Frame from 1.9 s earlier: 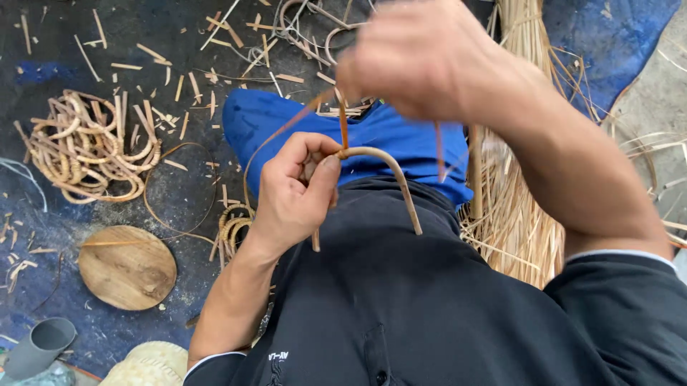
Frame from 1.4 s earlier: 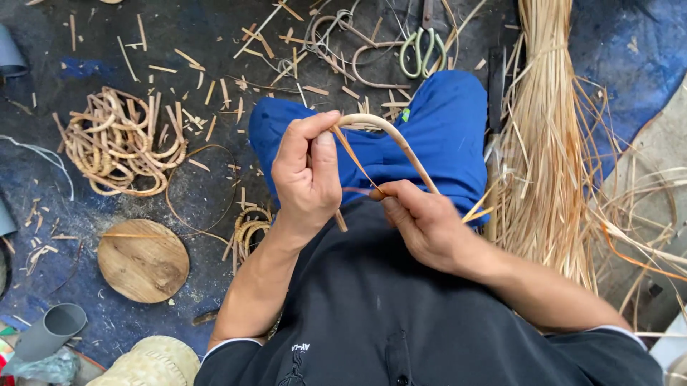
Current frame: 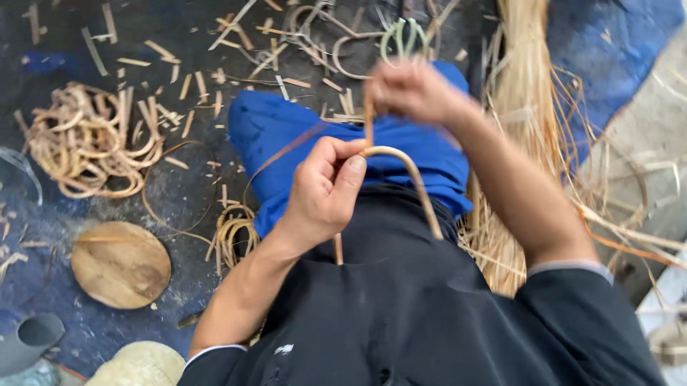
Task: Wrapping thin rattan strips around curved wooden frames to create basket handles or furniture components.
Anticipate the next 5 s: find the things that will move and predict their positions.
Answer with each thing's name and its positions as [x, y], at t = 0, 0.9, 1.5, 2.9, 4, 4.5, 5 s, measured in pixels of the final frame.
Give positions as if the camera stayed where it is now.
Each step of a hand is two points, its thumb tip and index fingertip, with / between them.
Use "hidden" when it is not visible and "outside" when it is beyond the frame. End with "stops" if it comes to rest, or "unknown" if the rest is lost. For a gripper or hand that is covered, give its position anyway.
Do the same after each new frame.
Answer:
U-shaped rattan handle frame: [384, 151] [367, 155] [363, 140] [357, 152] [355, 156] [353, 148] [353, 157]
long thin rattan strip: [369, 116] [360, 120] [374, 181] [359, 169] [353, 170] [346, 160] [350, 88]
left hand: [357, 156]/[363, 146] [338, 165]/[343, 155] [340, 148]/[342, 132] [337, 159]/[340, 146] [341, 162]/[346, 147] [328, 159]/[334, 147] [341, 162]/[350, 147]
right hand: [372, 97]/[372, 103] [366, 102]/[363, 104] [399, 216]/[393, 202] [391, 194]/[386, 186] [376, 207]/[367, 189] [359, 168]/[348, 165] [383, 192]/[369, 179]

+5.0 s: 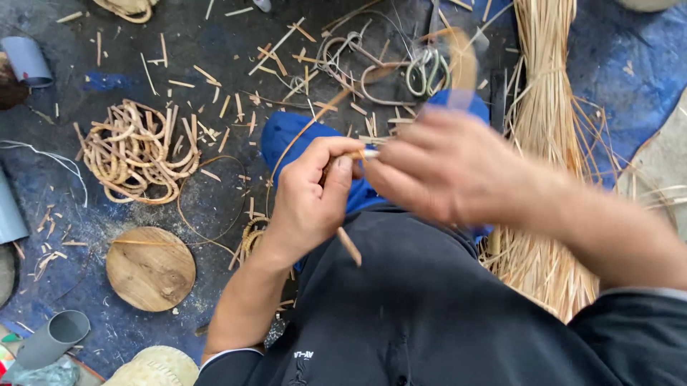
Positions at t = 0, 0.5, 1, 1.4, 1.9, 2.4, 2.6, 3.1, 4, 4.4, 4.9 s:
U-shaped rattan handle frame: [361, 154] [357, 143] [352, 147] [355, 160] [361, 143] [348, 135] [343, 138] [354, 159] [327, 134] [327, 132] [348, 148]
long thin rattan strip: [360, 86] [350, 170] [350, 167] [354, 145] [357, 159] [348, 154] [343, 160] [346, 105] [359, 173] [383, 199] [349, 165]
left hand: [349, 159]/[358, 145] [328, 153]/[337, 140] [325, 154]/[338, 142] [333, 166]/[344, 156] [345, 155]/[343, 144] [323, 143]/[325, 134] [321, 144]/[326, 134] [342, 158]/[341, 151] [305, 141]/[308, 131] [302, 136]/[306, 128] [329, 150]/[334, 144]
right hand: [388, 189]/[375, 174] [359, 185]/[354, 181] [363, 171]/[347, 177] [357, 140]/[357, 136] [371, 194]/[378, 175] [360, 167]/[340, 165] [360, 172]/[346, 179] [372, 146]/[357, 137] [380, 188]/[384, 156] [420, 160]/[425, 146] [360, 186]/[346, 169]

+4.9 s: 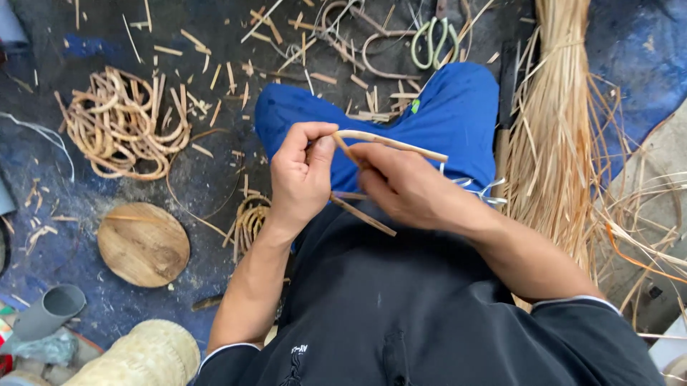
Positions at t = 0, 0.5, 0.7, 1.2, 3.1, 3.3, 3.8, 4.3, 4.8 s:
U-shaped rattan handle frame: [350, 134] [361, 142] [367, 149] [352, 124] [128, 91] [73, 107] [278, 180] [327, 124] [331, 119]
long thin rattan strip: [350, 153] [435, 205] [359, 130] [369, 147] [275, 118] [306, 101] [349, 101] [412, 101] [330, 149]
left hand: [329, 136]/[334, 129] [344, 146]/[349, 138] [350, 147]/[353, 145] [337, 137]/[339, 123] [78, 139]/[80, 108] [34, 167]/[34, 135] [145, 105]/[138, 51] [306, 131]/[308, 114] [300, 129]/[307, 117]
right hand: [361, 176]/[347, 157] [371, 150]/[370, 144] [377, 120]/[370, 111] [393, 171]/[397, 168] [295, 170]/[291, 164] [407, 99]/[410, 87] unknown

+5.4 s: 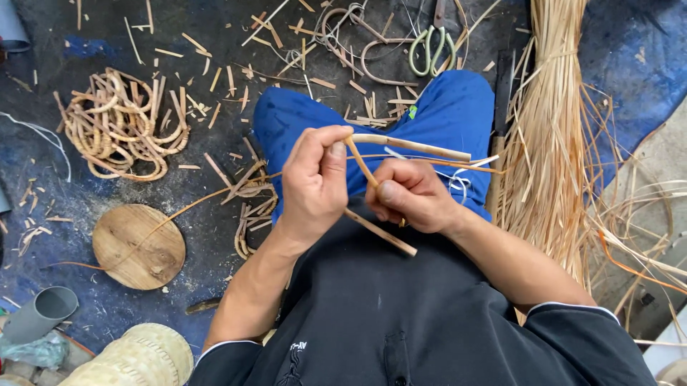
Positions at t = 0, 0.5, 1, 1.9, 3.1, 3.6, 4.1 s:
U-shaped rattan handle frame: [363, 138] [369, 153] [376, 159] [379, 147] [387, 143] [382, 151] [389, 155]
long thin rattan strip: [365, 169] [363, 134] [476, 172] [385, 177] [393, 83] [371, 164] [428, 110]
left hand: [338, 142]/[345, 131] [348, 152]/[354, 141] [354, 161]/[362, 151] [353, 154]/[360, 140] [363, 150]/[374, 135] [357, 155]/[364, 145] [366, 157]/[375, 147]
right hand: [386, 186]/[377, 201] [373, 142]/[373, 131] [378, 159]/[377, 161] [413, 200]/[413, 185] [405, 182]/[403, 173] [380, 188]/[378, 173] [385, 181]/[385, 169]

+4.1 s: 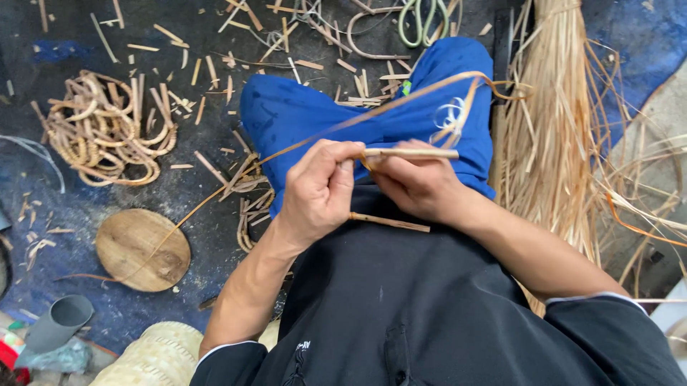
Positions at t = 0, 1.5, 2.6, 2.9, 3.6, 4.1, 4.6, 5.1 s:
U-shaped rattan handle frame: [371, 152] [341, 139] [332, 151] [361, 151] [371, 165] [374, 164] [406, 180] [405, 182]
long thin rattan strip: [413, 96] [365, 80] [320, 91] [357, 78] [390, 78] [395, 78] [417, 85] [417, 83]
green-handled scissors: [423, 15] [423, 15] [513, 93] [469, 158] [475, 157] [480, 169] [494, 173] [493, 184]
left hand: [348, 156]/[356, 145] [330, 140]/[331, 135] [327, 152]/[331, 151] [358, 152]/[360, 150] [373, 167]/[372, 161] [375, 167]/[375, 160] [399, 180]/[399, 178] [398, 183]/[396, 183]
right hand: [373, 176]/[371, 164] [494, 161]/[493, 162] [493, 111]/[516, 107] [473, 191]/[477, 149] [460, 181]/[472, 170] [476, 200]/[484, 156] [490, 202]/[507, 184] [506, 211]/[491, 231]

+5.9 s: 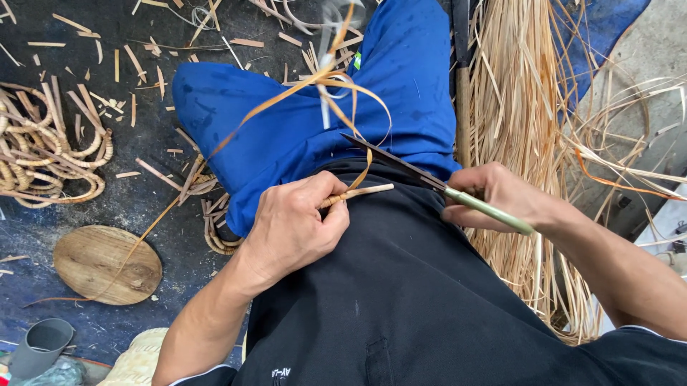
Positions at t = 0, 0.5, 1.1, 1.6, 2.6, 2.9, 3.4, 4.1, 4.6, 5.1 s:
U-shaped rattan handle frame: [348, 194] [346, 194] [316, 167] [320, 172] [321, 134] [313, 113] [343, 158] [339, 154] [340, 152] [347, 152]
long thin rattan strip: [335, 96] [339, 108] [339, 115] [339, 115] [334, 116] [322, 98] [344, 89] stops
green-handled scissors: [445, 190] [446, 194] [500, 120] [491, 127] [468, 145] stops
left hand: [340, 199]/[342, 192] [337, 199]/[340, 192] [309, 176]/[309, 166] [320, 179]/[319, 163] [310, 135]/[314, 124] [299, 110]/[307, 103] [331, 160]/[338, 148] [332, 155]/[339, 144] [334, 149]/[340, 138] [338, 153]/[344, 142]
right hand: [449, 220]/[465, 218] [443, 223]/[456, 215] [479, 137]/[495, 141] [387, 154]/[382, 121] [344, 87]/[337, 107] [336, 88]/[317, 90] [364, 150]/[363, 150] [354, 156]/[356, 155] [344, 166]/[353, 132] [357, 168]/[355, 151]

